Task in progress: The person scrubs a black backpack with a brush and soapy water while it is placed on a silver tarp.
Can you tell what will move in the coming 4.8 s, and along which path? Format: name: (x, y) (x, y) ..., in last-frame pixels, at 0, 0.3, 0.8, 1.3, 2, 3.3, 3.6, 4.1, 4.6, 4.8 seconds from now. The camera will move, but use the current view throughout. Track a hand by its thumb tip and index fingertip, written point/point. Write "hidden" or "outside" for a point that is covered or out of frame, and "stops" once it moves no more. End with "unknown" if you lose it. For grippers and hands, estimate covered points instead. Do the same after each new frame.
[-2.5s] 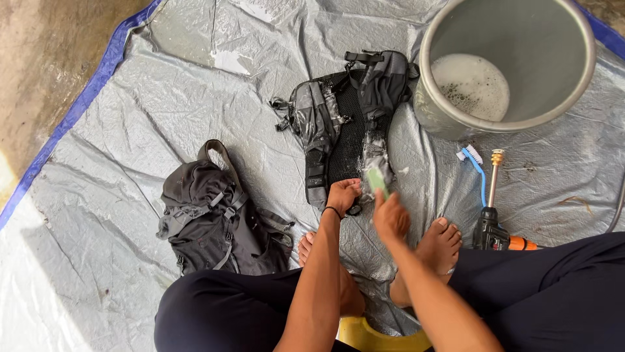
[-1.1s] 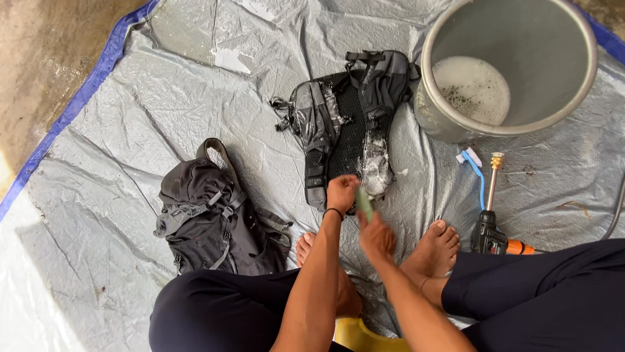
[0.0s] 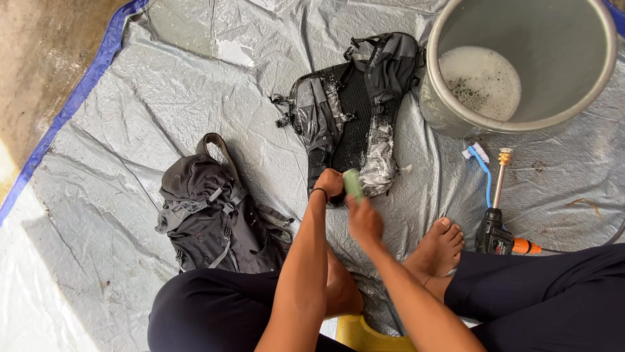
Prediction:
green scrub brush: (353, 186) (382, 175) (378, 174) (368, 177) (344, 212) outside (475, 99) (461, 88) (387, 86) (350, 173)
left hand: (352, 174)/(350, 186) (354, 174)/(353, 188) (358, 171)/(357, 184) (351, 181)/(356, 167) (350, 188)/(357, 176) (344, 172)/(329, 171) (336, 177)/(328, 189) (352, 184)/(358, 169) (345, 132)/(347, 147) (326, 125)/(335, 143)
right hand: (351, 199)/(354, 211) (375, 187)/(382, 201) (369, 181)/(376, 196) (361, 185)/(367, 198) (337, 224)/(344, 235) (487, 16)/(481, 42) (487, 126)/(496, 127) (471, 93)/(473, 107) (412, 101)/(407, 126) (346, 190)/(361, 193)

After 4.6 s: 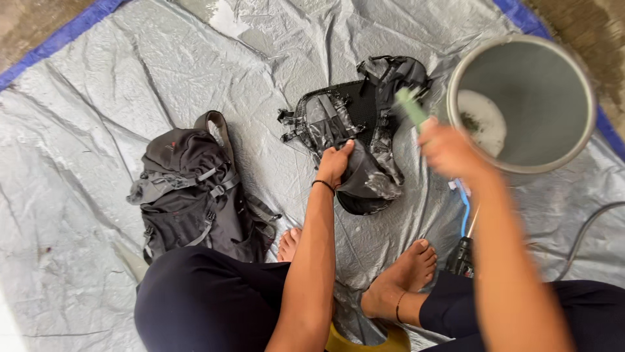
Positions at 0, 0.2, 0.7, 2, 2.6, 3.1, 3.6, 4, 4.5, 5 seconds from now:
green scrub brush: (412, 108) (353, 181) (358, 178) (348, 195) (376, 178) (402, 176) (401, 178) (388, 175) (396, 191) (396, 187)
left hand: (358, 141)/(354, 156) (345, 130)/(343, 150) (365, 148)/(361, 162) (351, 177)/(351, 177) (358, 173)/(355, 181) (360, 173)/(356, 179) (368, 169)/(362, 175) (366, 171)/(366, 180) (374, 184)/(358, 193) (367, 169)/(362, 188)
right hand: (432, 126)/(422, 148) (347, 197)/(359, 203) (349, 195)/(355, 205) (342, 210)/(350, 220) (371, 187)/(376, 199) (394, 187)/(392, 203) (399, 185)/(391, 203) (381, 186)/(379, 202) (387, 202)/(381, 218) (388, 199)/(378, 214)

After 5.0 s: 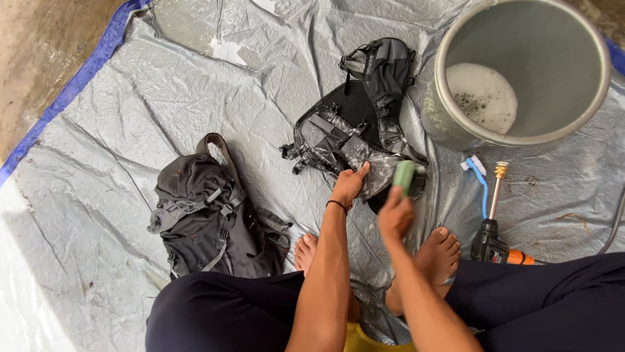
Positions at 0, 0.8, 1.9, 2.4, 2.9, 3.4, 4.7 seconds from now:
green scrub brush: (402, 177) (400, 176) (380, 180) (381, 190) (467, 92) hidden hidden
black mesh vest backpack: (361, 121) (363, 118) (365, 122) (363, 122) (363, 128) (360, 128) (342, 144)
left hand: (370, 164)/(367, 183) (378, 162)/(370, 184) (375, 154)/(376, 176) (361, 191)/(361, 191) (357, 161)/(336, 141) (357, 174)/(327, 144) (354, 189)/(351, 192)
right hand: (395, 191)/(389, 207) (394, 189)/(392, 206) (373, 196)/(375, 211) (375, 202)/(377, 219) (447, 114)/(434, 136) (461, 123)/(483, 139) (469, 125)/(460, 133)

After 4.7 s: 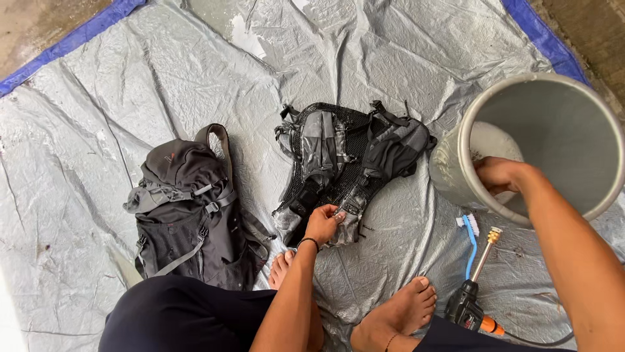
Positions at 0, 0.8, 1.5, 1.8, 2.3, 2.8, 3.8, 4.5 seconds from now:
green scrub brush: hidden (361, 214) (355, 204) (360, 191) (365, 189) (367, 200) (363, 226) (374, 173)
left hand: (347, 216)/(343, 219) (350, 224)/(347, 214) (349, 224)/(348, 216) (350, 221)/(348, 214) (352, 221)/(343, 214) (346, 222)/(348, 212) stops
right hand: (476, 185)/(464, 189) (358, 229)/(375, 238) (355, 220)/(372, 223) (361, 207)/(374, 215) (366, 201)/(385, 210) (370, 216)/(383, 224) (363, 229)/(384, 221) (376, 177)/(391, 196)

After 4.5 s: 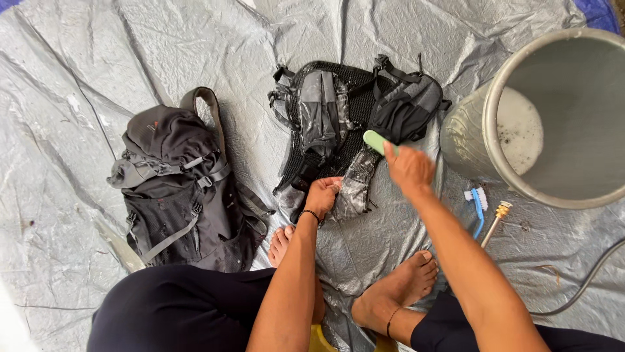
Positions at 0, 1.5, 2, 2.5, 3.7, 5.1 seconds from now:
green scrub brush: (379, 143) (492, 134) (511, 127) (539, 117) (372, 153) (469, 131)
black mesh vest backpack: (352, 132) (350, 155) (345, 151) (339, 150) (336, 149) (352, 155)
left hand: (344, 186)/(350, 181) (365, 189)/(349, 189) (345, 179)/(341, 182) (337, 191)/(328, 181) (349, 229)/(359, 220) (339, 216)/(354, 168)
right hand: (381, 148)/(396, 168) (494, 152)/(489, 168) (473, 160)/(465, 150) (553, 136)/(540, 146) (376, 165)/(396, 167) (456, 129)/(440, 135)

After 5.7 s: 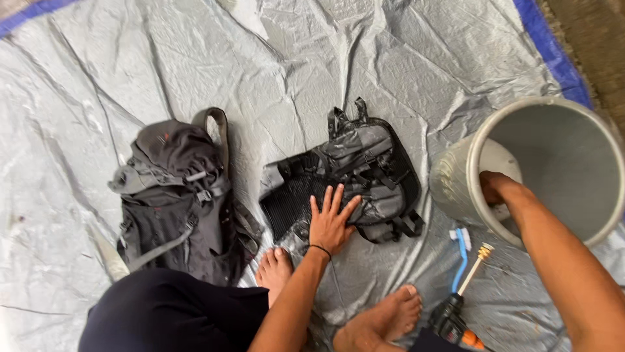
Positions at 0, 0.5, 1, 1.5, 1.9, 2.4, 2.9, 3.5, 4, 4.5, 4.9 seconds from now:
green scrub brush: (488, 172) (516, 169) (381, 192) (406, 195) (388, 196) (350, 206) (335, 210) (392, 184) (360, 195) (347, 228) (344, 230)
left hand: (359, 232)/(362, 197) (354, 207)/(346, 191) (332, 223)/(318, 219) (329, 223)/(320, 221) (331, 223)/(321, 220) stops
right hand: (475, 206)/(481, 204) (512, 176)/(497, 187) (367, 190)/(365, 203) (402, 204)/(409, 217) (380, 206)/(395, 216) (345, 223)/(361, 223) (333, 226)/(350, 222) (384, 187)/(396, 199) (354, 208)/(368, 216) (338, 242)/(350, 255) (337, 240)/(344, 257)

